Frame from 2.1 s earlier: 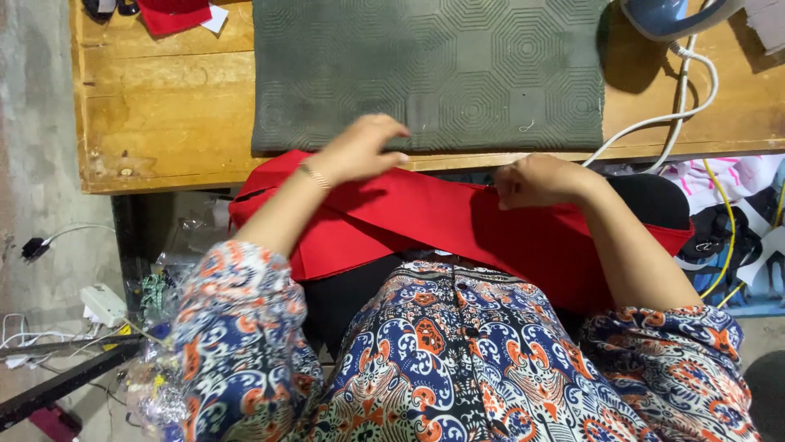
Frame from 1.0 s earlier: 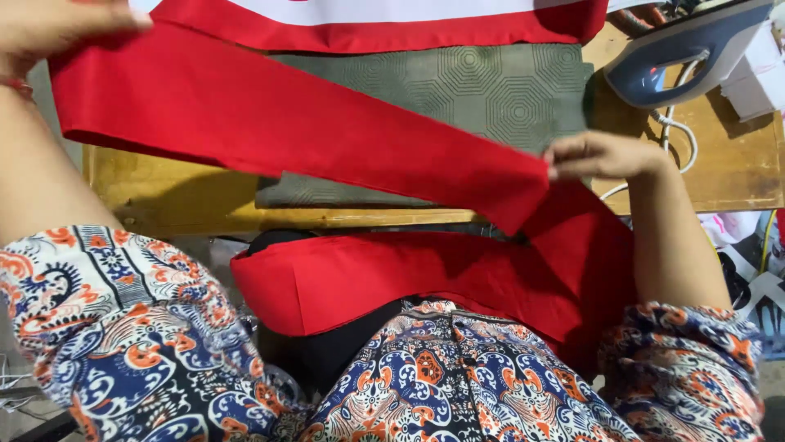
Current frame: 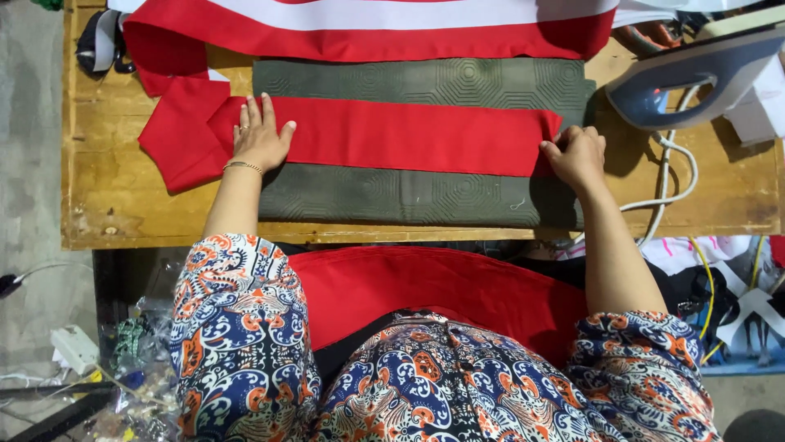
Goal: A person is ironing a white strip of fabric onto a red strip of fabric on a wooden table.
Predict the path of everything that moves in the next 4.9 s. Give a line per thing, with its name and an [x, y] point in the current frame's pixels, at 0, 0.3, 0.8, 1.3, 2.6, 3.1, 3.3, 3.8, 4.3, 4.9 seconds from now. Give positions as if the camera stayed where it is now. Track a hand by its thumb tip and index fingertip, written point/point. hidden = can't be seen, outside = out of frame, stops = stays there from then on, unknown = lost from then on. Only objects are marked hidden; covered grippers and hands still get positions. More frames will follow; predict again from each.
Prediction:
red fabric strip: [362, 134] [362, 137] [367, 144] [335, 141] [339, 136] [334, 137] [322, 133] [305, 126] [401, 142] [361, 125]
left hand: [291, 125]/[265, 98] [290, 123]/[254, 97] [389, 36]/[377, 20] [594, 2]/outside outside outside outside outside unknown
right hand: [543, 145]/[560, 145] [560, 148]/[572, 142] [521, 171]/[540, 154] [519, 166]/[538, 136] [518, 158]/[539, 127] [524, 158]/[535, 131] [525, 159]/[532, 130] [525, 158]/[532, 136] [517, 161]/[531, 135] outside

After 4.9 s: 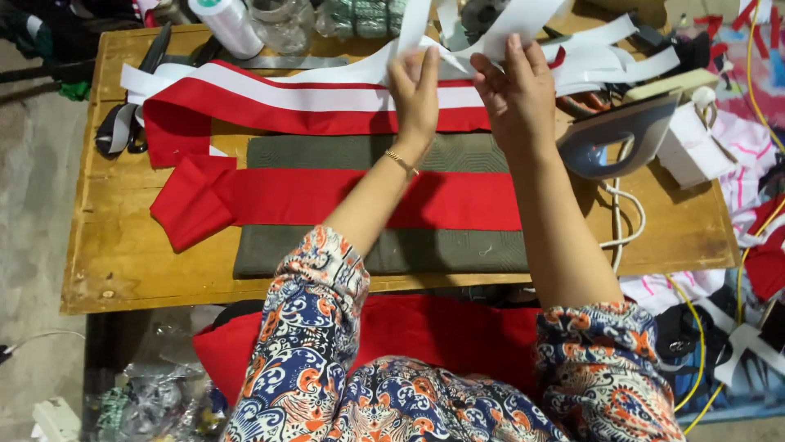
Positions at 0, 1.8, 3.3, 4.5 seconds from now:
white fabric strip: [515, 25] [402, 117] [322, 188] [313, 192]
tangled white fabric strips: [415, 31] [280, 52] stops
left hand: [438, 52]/[438, 47] [186, 104]/[177, 91] [176, 182]/[131, 161] [411, 188]/[405, 186]

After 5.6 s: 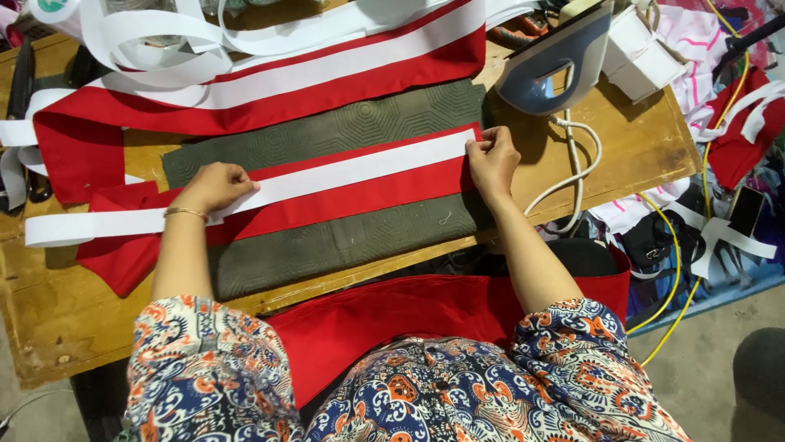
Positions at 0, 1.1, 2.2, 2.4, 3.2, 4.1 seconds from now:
white fabric strip: [270, 190] [268, 188] [278, 180] [227, 188] stops
left hand: [257, 188]/[249, 189] [256, 186]/[246, 187] [260, 165]/[263, 162] [277, 175]/[275, 172] [319, 180]/[283, 164] [437, 187]/[423, 153]
right hand: [474, 145]/[483, 136] [475, 145]/[483, 138] [471, 139]/[480, 132] [469, 136]/[478, 130] [467, 134]/[478, 128] [499, 121]/[513, 121]

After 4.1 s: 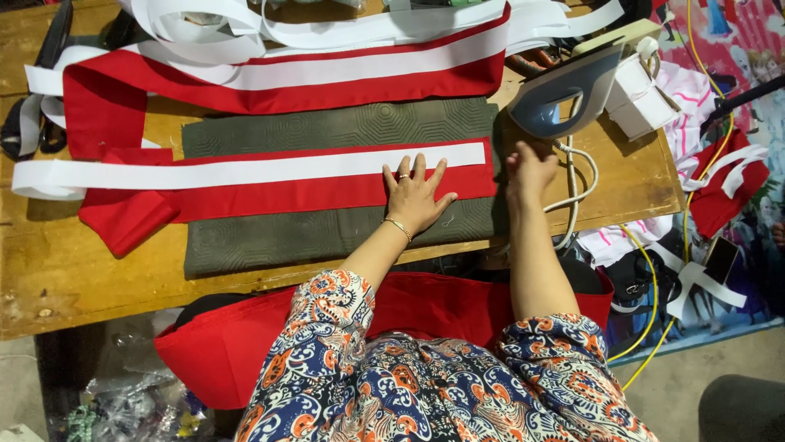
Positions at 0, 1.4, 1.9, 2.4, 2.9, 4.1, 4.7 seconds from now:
white fabric strip: [251, 172] [248, 176] [246, 174] [244, 175] [245, 174] [234, 173] [234, 173]
blue and white clothes iron: [564, 97] [564, 97] [564, 97] [564, 97] [564, 97] [533, 63] [452, 156]
left hand: [453, 196]/[443, 163] [461, 196]/[456, 163] [462, 192]/[454, 162] [465, 192]/[455, 162] [464, 191]/[456, 162] [459, 186]/[452, 157] [379, 174]/[378, 154]
right hand: [517, 144]/[530, 146] [470, 178]/[470, 164] [478, 173]/[475, 157] [485, 174]/[477, 158] [484, 172]/[477, 157] [544, 85]/[564, 75] [456, 153]/[482, 131]

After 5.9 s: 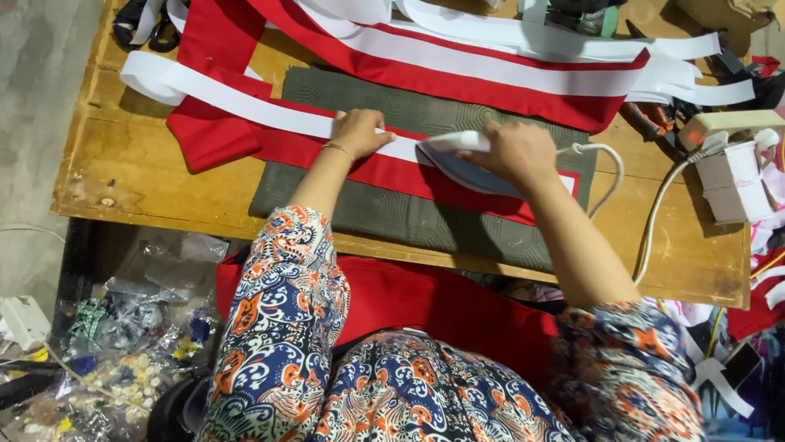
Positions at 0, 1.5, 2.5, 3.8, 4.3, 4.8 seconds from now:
white fabric strip: [313, 124] [334, 130] [331, 165] stops
blue and white clothes iron: [478, 162] [434, 150] [557, 181] [543, 177] [506, 181] [437, 172]
left hand: [390, 138]/[381, 135] [343, 146]/[334, 124] [361, 136]/[345, 132] [367, 133]/[320, 102] [360, 139]/[337, 124] [342, 137]/[336, 128]
right hand: [466, 159]/[494, 143] [416, 147]/[448, 130] [550, 176]/[581, 163] [529, 169]/[569, 163] [488, 177]/[525, 163] [425, 175]/[451, 149]

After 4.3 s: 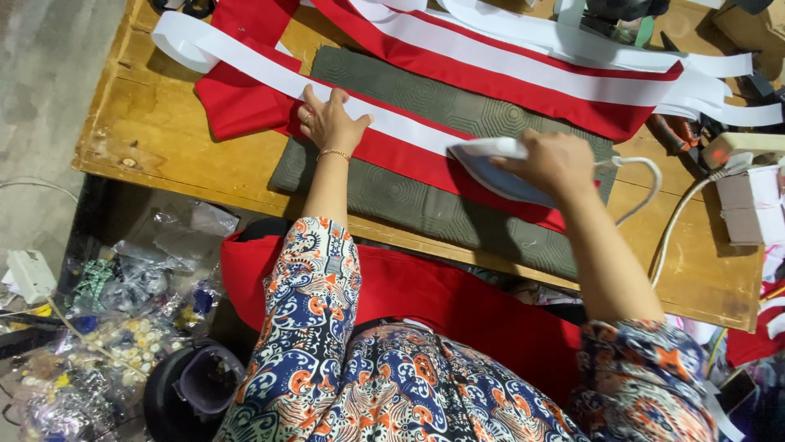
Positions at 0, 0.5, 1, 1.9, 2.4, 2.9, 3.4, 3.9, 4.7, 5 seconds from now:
blue and white clothes iron: [509, 169] [442, 153] [411, 134] [475, 159] [432, 137] [591, 200] [434, 153] [424, 137] [439, 147] [559, 195]
left hand: [369, 117]/[349, 100] [352, 114]/[347, 104] [336, 113]/[338, 101] [341, 107]/[337, 93] [340, 108]/[336, 96] [345, 108]/[323, 94] [327, 108]/[316, 98] stops
right hand: [491, 163]/[529, 153] [429, 155]/[458, 132] [397, 129]/[427, 113] [462, 154]/[494, 141] [417, 133]/[447, 117] [588, 198]/[621, 189] [422, 148]/[452, 134] [407, 136]/[441, 118] [425, 145]/[453, 130] [553, 191]/[582, 181]

